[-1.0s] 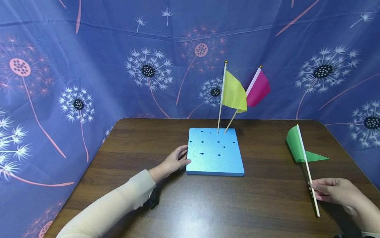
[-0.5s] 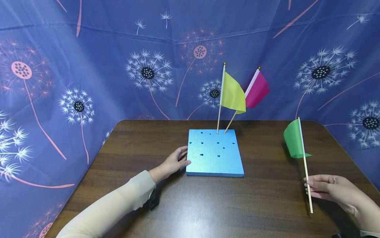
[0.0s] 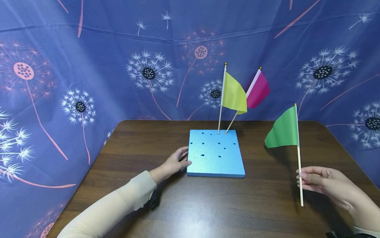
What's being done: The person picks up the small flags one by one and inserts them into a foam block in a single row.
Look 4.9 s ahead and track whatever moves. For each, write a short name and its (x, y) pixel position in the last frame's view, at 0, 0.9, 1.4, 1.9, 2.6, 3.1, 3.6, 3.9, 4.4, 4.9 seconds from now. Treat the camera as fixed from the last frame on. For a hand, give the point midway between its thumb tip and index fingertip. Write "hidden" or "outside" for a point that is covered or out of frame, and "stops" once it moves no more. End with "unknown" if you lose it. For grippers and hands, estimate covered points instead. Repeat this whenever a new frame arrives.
green triangular flag on a stick: (287, 132) (263, 117) (249, 111) (240, 96) (240, 84) (228, 80) (230, 74) (223, 78) (212, 84) (203, 90)
right hand: (307, 177) (282, 163) (267, 157) (256, 146) (248, 133) (238, 125) (231, 118) (226, 115) (220, 114) (217, 117)

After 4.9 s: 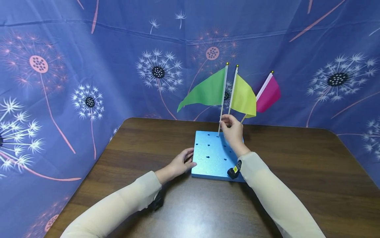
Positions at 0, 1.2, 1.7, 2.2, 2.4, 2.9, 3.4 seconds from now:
green triangular flag on a stick: (213, 91) (204, 93) (209, 92) (209, 92) (209, 92) (209, 92) hidden

